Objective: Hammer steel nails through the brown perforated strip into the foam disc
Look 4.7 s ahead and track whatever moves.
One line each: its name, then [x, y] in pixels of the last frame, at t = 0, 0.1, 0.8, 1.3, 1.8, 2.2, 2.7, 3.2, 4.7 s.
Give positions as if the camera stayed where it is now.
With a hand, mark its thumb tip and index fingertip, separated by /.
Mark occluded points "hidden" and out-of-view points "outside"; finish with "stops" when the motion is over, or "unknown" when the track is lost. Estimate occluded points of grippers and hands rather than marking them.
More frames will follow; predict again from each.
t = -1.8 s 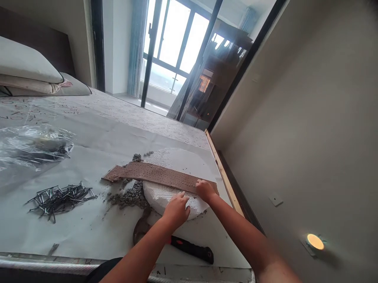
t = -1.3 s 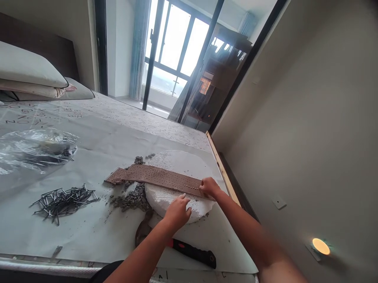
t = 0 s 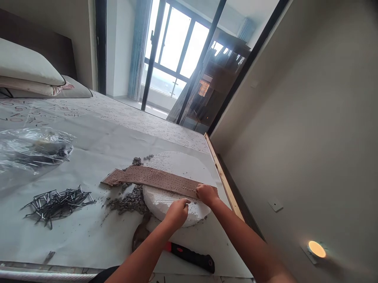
left hand: [187, 206]/[192, 203] [188, 206]/[192, 204] [190, 204]/[191, 207] [185, 195]/[188, 198] [186, 202]/[189, 197] [185, 205]/[187, 196] [186, 204]/[188, 196] [186, 203]/[188, 196] [185, 201]/[184, 196]
right hand: [200, 192]/[198, 196] [200, 193]/[197, 195] [198, 191]/[198, 193] [190, 193]/[189, 195] [192, 190]/[190, 191] [198, 192]/[197, 195] [197, 192]/[197, 195] [197, 190]/[197, 192] [195, 192]/[194, 194]

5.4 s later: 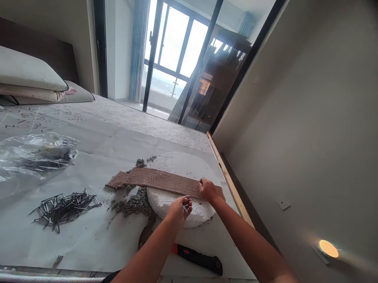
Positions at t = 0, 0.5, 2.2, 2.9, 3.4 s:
left hand: [188, 200]/[189, 196] [189, 196]/[191, 193] [183, 204]/[182, 200] [193, 203]/[192, 202] [190, 201]/[189, 199]
right hand: [201, 183]/[200, 185] [194, 186]/[191, 187] [196, 186]/[193, 185] [199, 191]/[196, 190] [193, 191]/[192, 190]

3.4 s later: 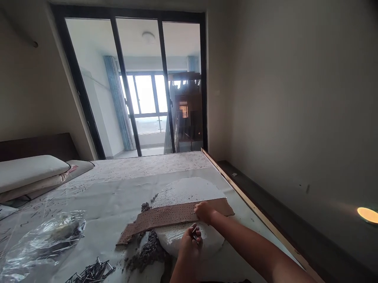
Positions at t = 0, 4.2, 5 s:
small bunch of steel nails: [195, 234] [202, 240] [202, 238]
right hand: [200, 215]/[199, 215] [199, 203]/[198, 204] [199, 216]/[200, 218]

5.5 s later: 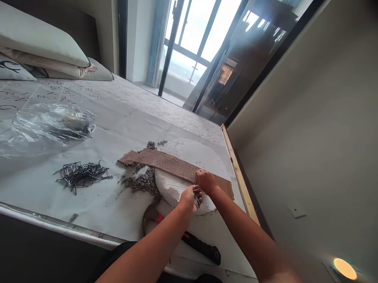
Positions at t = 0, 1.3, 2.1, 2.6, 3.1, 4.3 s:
small bunch of steel nails: [197, 198] [194, 204] [140, 221] [120, 229] [140, 203] [137, 203]
left hand: [198, 188]/[198, 187] [197, 195]/[195, 195] [147, 213]/[146, 212] [136, 216]/[132, 219] [141, 211]/[143, 205] [126, 199]/[129, 200]

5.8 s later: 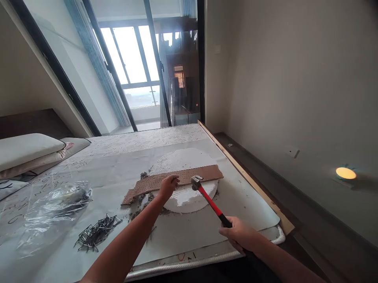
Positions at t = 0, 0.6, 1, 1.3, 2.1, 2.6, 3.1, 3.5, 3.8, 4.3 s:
red and black claw hammer: [221, 216] [220, 198] [214, 189] [208, 182] [203, 184] [204, 190] [212, 220] [219, 250] [229, 247] [232, 227]
steel nail: [178, 181] [185, 175] [185, 175] [184, 176] [184, 178] hidden hidden hidden hidden hidden
steel nail: hidden hidden hidden hidden hidden hidden hidden hidden [140, 219] [175, 184]
left hand: [176, 180]/[180, 178] [186, 174]/[183, 165] [186, 175]/[180, 164] [186, 176]/[178, 164] [185, 179]/[176, 165] [178, 175]/[172, 166] [157, 211]/[158, 216] [143, 235]/[142, 222] [140, 228]/[143, 217] [177, 184]/[176, 181]
right hand: [218, 231]/[223, 230] [216, 209]/[222, 209] [208, 196]/[217, 198] [202, 188]/[212, 192] [198, 193]/[204, 194] [200, 197]/[205, 197] [207, 231]/[214, 235] [214, 267]/[221, 269] [225, 267]/[229, 266] [227, 241]/[229, 243]

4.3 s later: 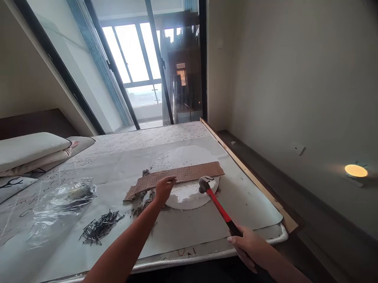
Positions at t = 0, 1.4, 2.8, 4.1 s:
red and black claw hammer: [230, 223] [220, 196] [201, 188] [206, 190]
steel nail: [175, 181] [187, 174] [187, 176] [176, 173]
left hand: [176, 180]/[176, 177] [188, 173]/[185, 166] [187, 175]/[179, 163] [175, 174]/[172, 165]
right hand: [225, 237]/[228, 239] [216, 206]/[221, 208] [202, 196]/[202, 194] [204, 205]/[204, 201]

